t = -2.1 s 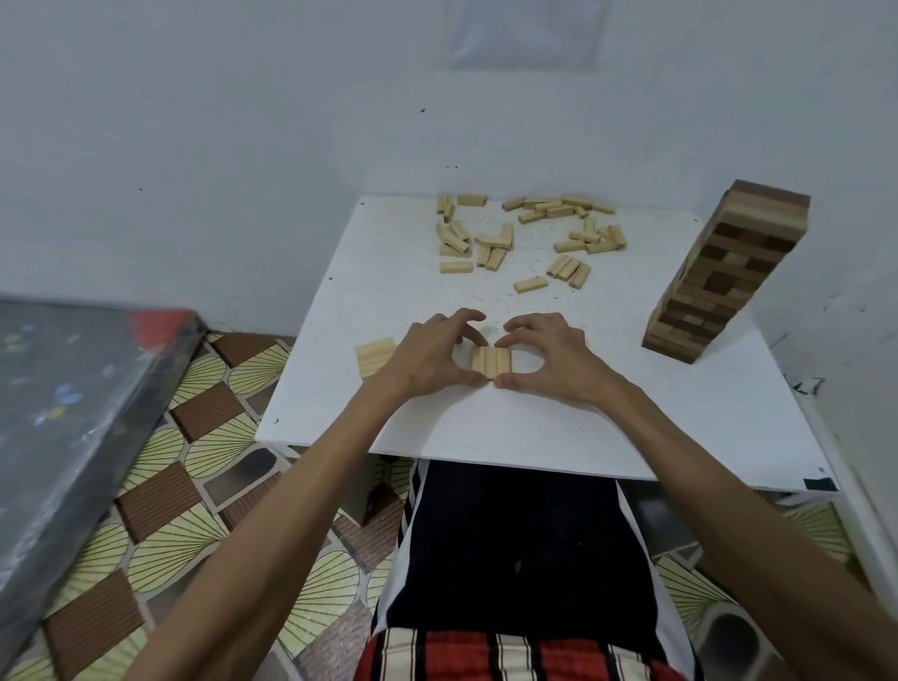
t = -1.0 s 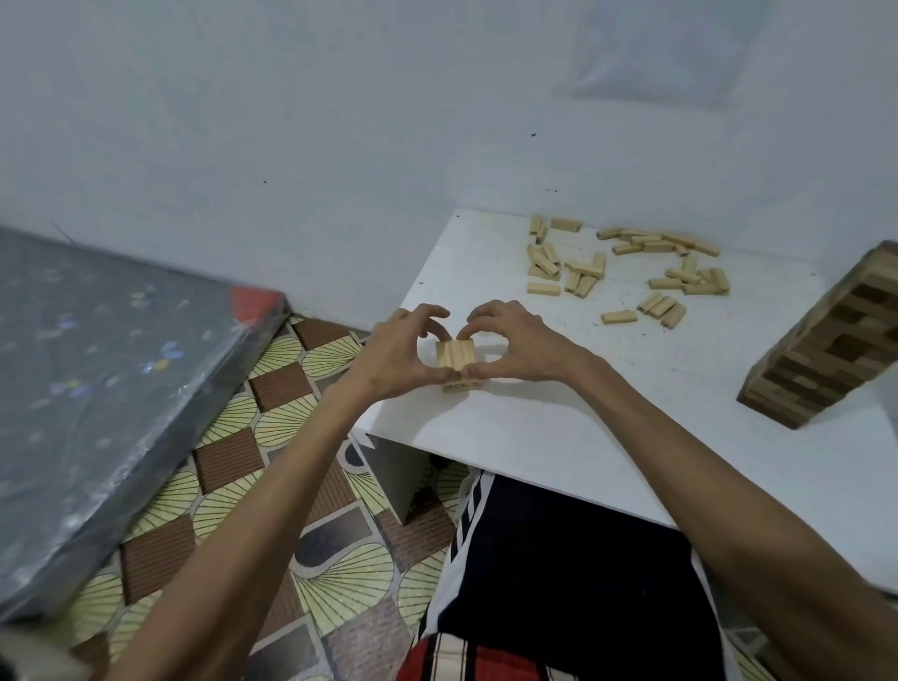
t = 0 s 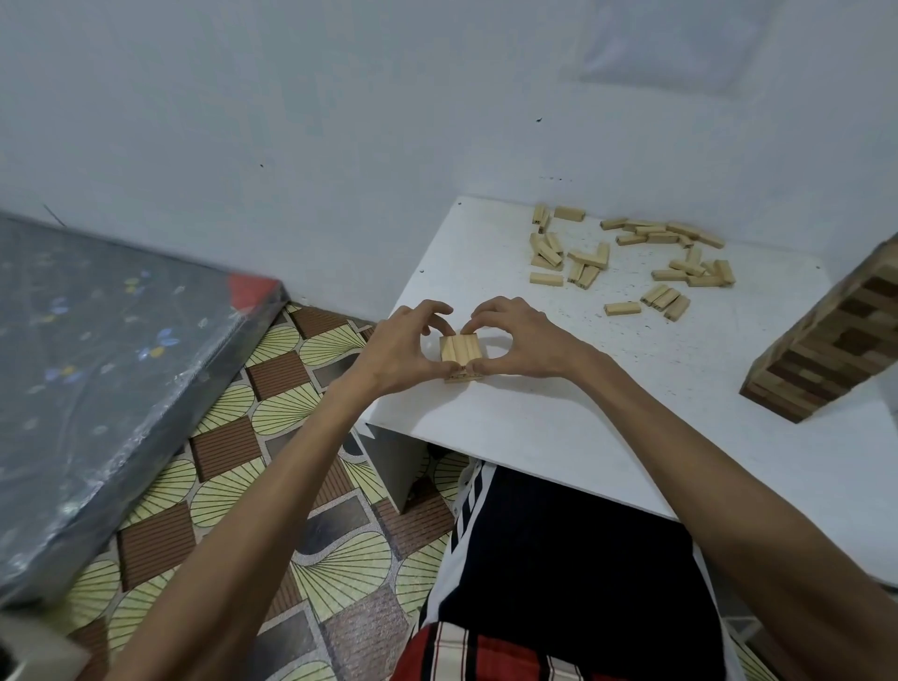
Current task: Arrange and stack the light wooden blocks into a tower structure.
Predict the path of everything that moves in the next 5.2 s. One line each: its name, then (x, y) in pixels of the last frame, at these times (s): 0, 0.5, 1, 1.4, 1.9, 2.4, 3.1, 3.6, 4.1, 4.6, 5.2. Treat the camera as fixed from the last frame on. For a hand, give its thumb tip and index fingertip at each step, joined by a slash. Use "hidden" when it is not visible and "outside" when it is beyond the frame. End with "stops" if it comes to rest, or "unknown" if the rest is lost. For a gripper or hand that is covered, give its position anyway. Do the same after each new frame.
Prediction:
row of three light wooden blocks: (669, 303) (669, 303) (669, 303) (669, 303) hidden hidden (657, 311) (637, 327) (604, 398) (601, 395) (597, 393)
left hand: (459, 370)/(449, 313) (461, 373)/(448, 315) (453, 348)/(446, 320) (514, 333)/(513, 315) (556, 301)/(558, 286) (620, 306)/(621, 294) (592, 314)/(603, 283) (591, 321)/(597, 293) (578, 386)/(584, 354) (598, 416)/(592, 374) (586, 412)/(579, 377)
right hand: (470, 365)/(465, 333) (469, 366)/(463, 330) (483, 338)/(482, 322) (536, 326)/(535, 321) (624, 313)/(612, 302) (671, 311)/(666, 303) (647, 315)/(678, 303) (635, 339)/(654, 305) (601, 422)/(618, 361) (609, 409)/(610, 371) (608, 412)/(602, 378)

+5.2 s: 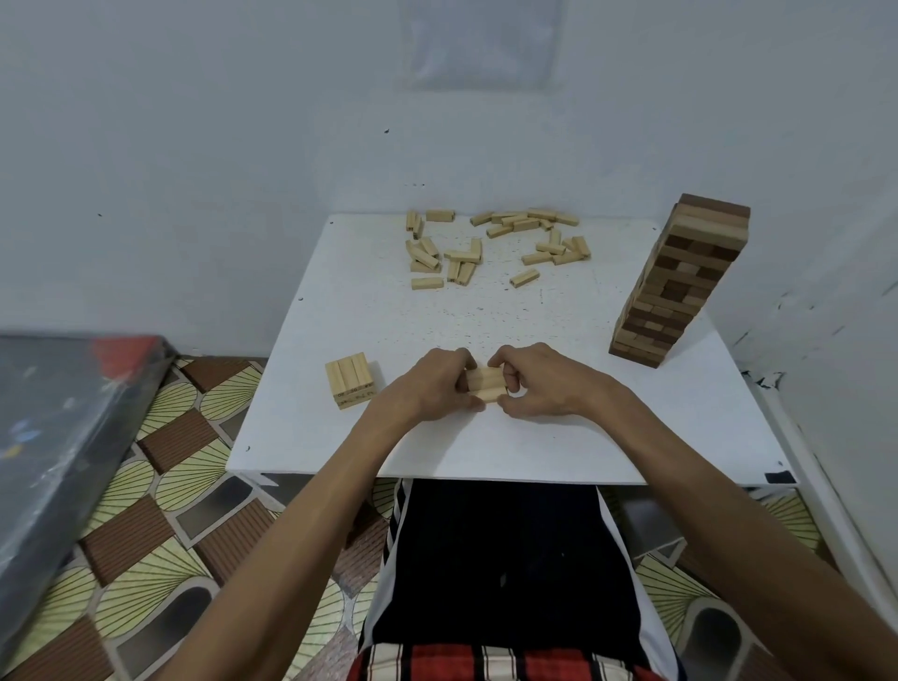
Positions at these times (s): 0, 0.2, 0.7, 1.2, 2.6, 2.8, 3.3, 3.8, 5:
row of three light wooden blocks: (485, 383) (484, 383) (482, 385) (481, 385) (339, 361) (344, 364) stops
left hand: (481, 404)/(471, 371) (481, 403)/(470, 373) (478, 402)/(472, 365) (475, 401)/(467, 370) (340, 385)/(327, 343) (343, 386)/(330, 342) (345, 389)/(332, 346) (344, 391)/(331, 348) (415, 306)/(417, 297)
right hand: (501, 398)/(491, 368) (502, 399)/(492, 370) (493, 404)/(488, 368) (495, 406)/(492, 376) (355, 380)/(335, 331) (362, 379)/(339, 334) (364, 381)/(342, 339) (363, 381)/(342, 342) (445, 303)/(445, 285)

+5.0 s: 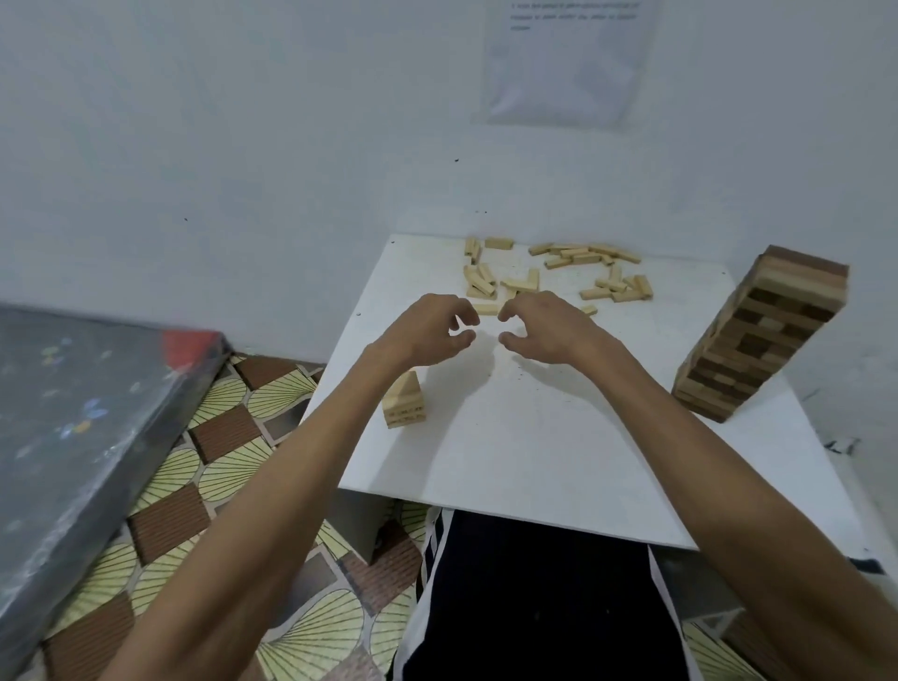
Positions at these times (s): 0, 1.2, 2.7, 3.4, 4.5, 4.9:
row of three light wooden blocks: hidden (507, 311) (532, 414) (532, 405) (482, 371) (404, 372)
left hand: (472, 334)/(474, 324) (475, 316)/(476, 302) (516, 440)/(517, 383) (522, 424)/(519, 371) (481, 392)/(467, 336) (406, 393)/(387, 339)
right hand: (502, 333)/(503, 315) (512, 316)/(530, 307) (542, 439)/(549, 380) (537, 427)/(545, 370) (488, 393)/(486, 327) (414, 391)/(406, 330)

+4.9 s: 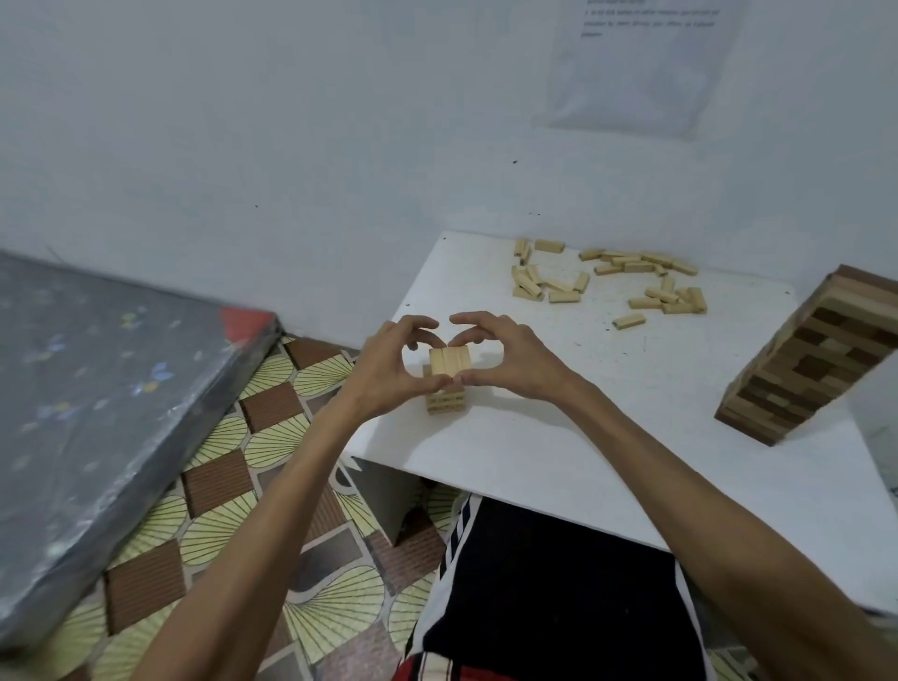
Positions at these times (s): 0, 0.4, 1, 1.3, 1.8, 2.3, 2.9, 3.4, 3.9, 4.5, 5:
left hand: (449, 381)/(436, 329) (439, 391)/(426, 340) (441, 391)/(429, 343) (441, 405)/(422, 339) (430, 395)/(416, 344) stops
right hand: (457, 380)/(454, 322) (445, 390)/(443, 335) (448, 392)/(446, 337) (448, 400)/(450, 332) (453, 394)/(451, 338) (452, 395)/(450, 341) (450, 395)/(451, 341) (446, 400)/(450, 337) (459, 398)/(460, 338) (457, 399)/(460, 343) (452, 394)/(457, 336)

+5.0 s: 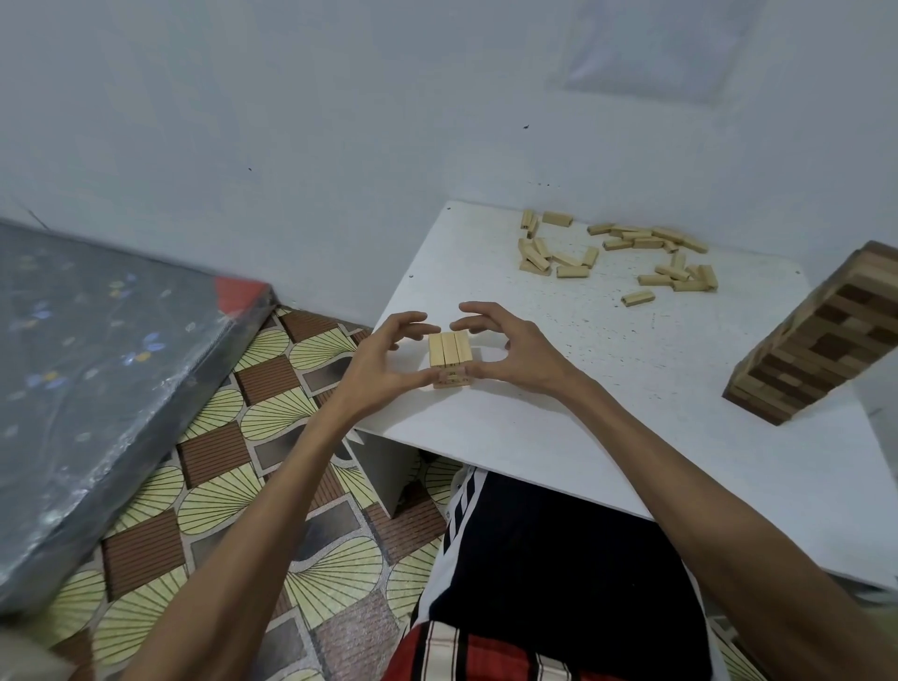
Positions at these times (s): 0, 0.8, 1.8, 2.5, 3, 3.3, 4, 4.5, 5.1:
row of three light wooden blocks: (571, 268) (571, 268) (571, 268) (578, 282) (586, 293) (590, 336) (588, 381) (577, 377) (574, 376)
left hand: (443, 372)/(424, 317) (442, 357)/(424, 310) (561, 290)/(569, 275) (567, 277)/(576, 250) (569, 294)/(585, 268) (577, 343)/(581, 314) (570, 365)/(570, 366) (573, 393)/(554, 357) (563, 397)/(558, 364)
right hand: (460, 368)/(465, 309) (471, 350)/(477, 309) (629, 314)/(621, 297) (614, 296)/(610, 270) (629, 317)/(628, 275) (622, 366)/(627, 313) (608, 400)/(607, 345) (597, 392)/(602, 348) (591, 393)/(581, 364)

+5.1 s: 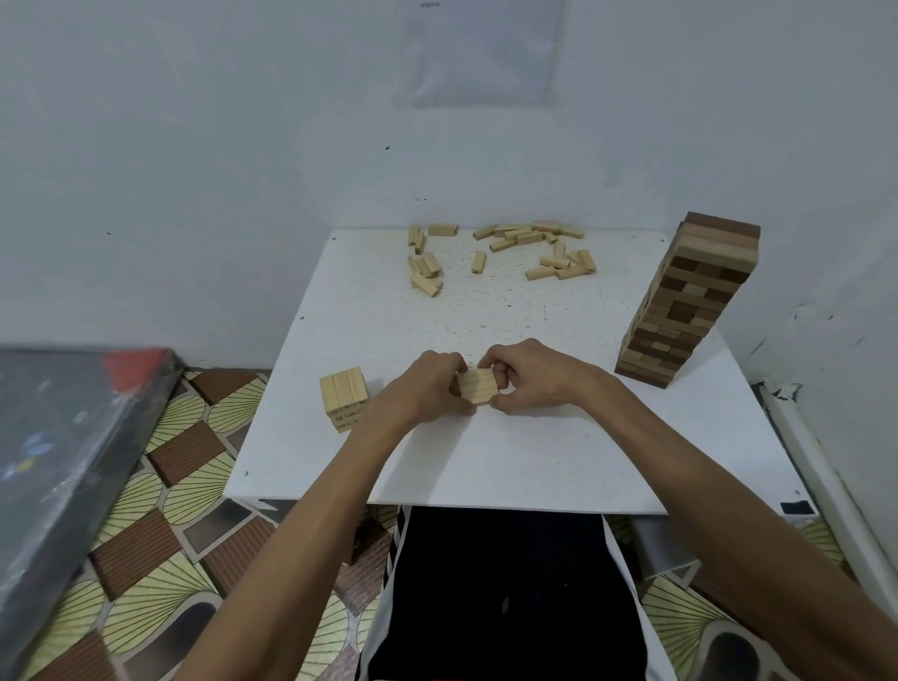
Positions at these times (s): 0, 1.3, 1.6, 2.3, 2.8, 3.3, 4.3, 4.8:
row of three light wooden blocks: (478, 385) (478, 388) (479, 387) (450, 364) (337, 370) (338, 384) stops
left hand: (471, 409)/(462, 376) (472, 408)/(466, 365) (474, 408)/(469, 364) (446, 387)/(435, 337) (331, 392)/(317, 353) (337, 407)/(321, 367) stops
right hand: (496, 399)/(482, 371) (493, 404)/(480, 356) (493, 404)/(479, 349) (469, 382)/(450, 322) (357, 383)/(337, 328) (360, 396)/(337, 342) stops

